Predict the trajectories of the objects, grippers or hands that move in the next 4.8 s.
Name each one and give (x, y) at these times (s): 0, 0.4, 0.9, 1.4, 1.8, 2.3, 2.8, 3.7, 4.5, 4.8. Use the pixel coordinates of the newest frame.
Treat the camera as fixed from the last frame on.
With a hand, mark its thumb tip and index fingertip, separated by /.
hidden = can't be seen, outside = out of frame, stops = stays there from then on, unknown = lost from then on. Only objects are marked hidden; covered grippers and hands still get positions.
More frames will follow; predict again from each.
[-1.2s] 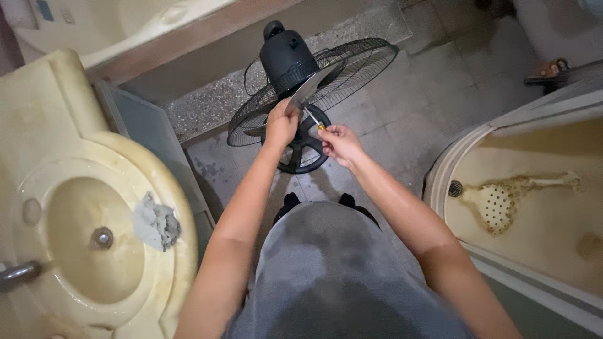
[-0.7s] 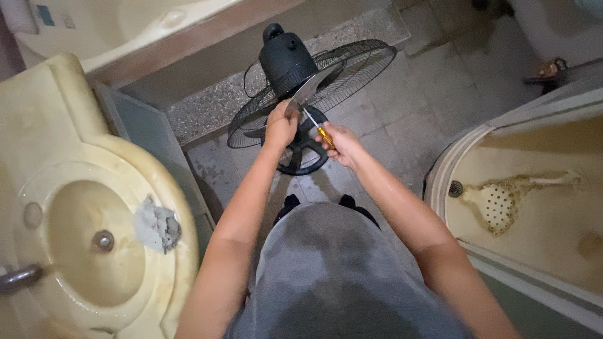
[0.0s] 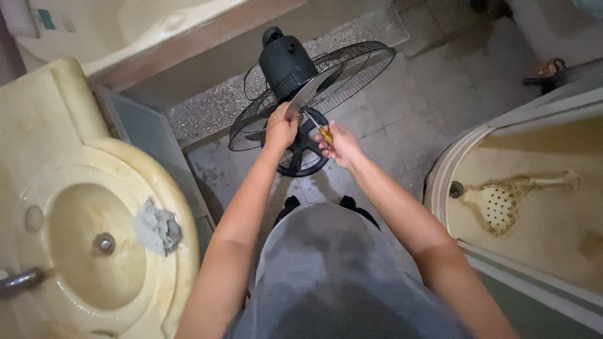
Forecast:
yellow-handled screwdriver: (319, 129) (319, 128) (316, 124) (313, 119) (315, 119) (316, 120) (313, 119) (300, 149) (171, 311) (168, 321)
grey metal fan blade: (298, 105) (297, 104) (299, 100) (300, 95) (301, 92) (299, 95) (293, 100) (288, 117) stops
left hand: (296, 114)/(296, 106) (295, 114)/(294, 106) (295, 108)/(294, 98) (295, 104)/(300, 96) (294, 105)/(301, 94) (295, 104)/(300, 97) (290, 111)/(293, 105) (282, 162)/(278, 154) (185, 328)/(181, 325) outside
right hand: (329, 124)/(322, 132) (322, 131)/(325, 132) (320, 131)/(318, 116) (313, 126)/(310, 110) (314, 121)/(311, 113) (315, 122)/(311, 114) (312, 122)/(308, 114) (304, 153)/(297, 146) (176, 308)/(171, 306) (173, 322)/(169, 318)

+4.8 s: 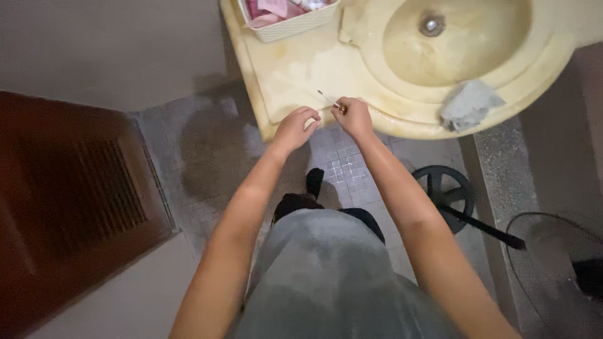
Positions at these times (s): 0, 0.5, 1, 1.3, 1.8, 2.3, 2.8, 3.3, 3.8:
yellow-handled screwdriver: (335, 105) (332, 94) (439, 153) (493, 239) (541, 322) (548, 333) (550, 325) (549, 327) (531, 311)
left hand: (318, 123)/(317, 120) (317, 115)/(317, 112) (425, 162)/(427, 153) (485, 243)/(489, 237) (538, 297)/(536, 296) (549, 283)/(547, 286) (554, 283)/(553, 286) (552, 287)/(551, 290) (554, 289)/(554, 293)
right hand: (334, 110)/(338, 105) (328, 98)/(332, 96) (425, 158)/(427, 160) (483, 237)/(483, 238) (533, 327)/(531, 323) (543, 336)/(551, 326) (544, 329)/(551, 320) (541, 329)/(555, 325) (535, 315)/(537, 305)

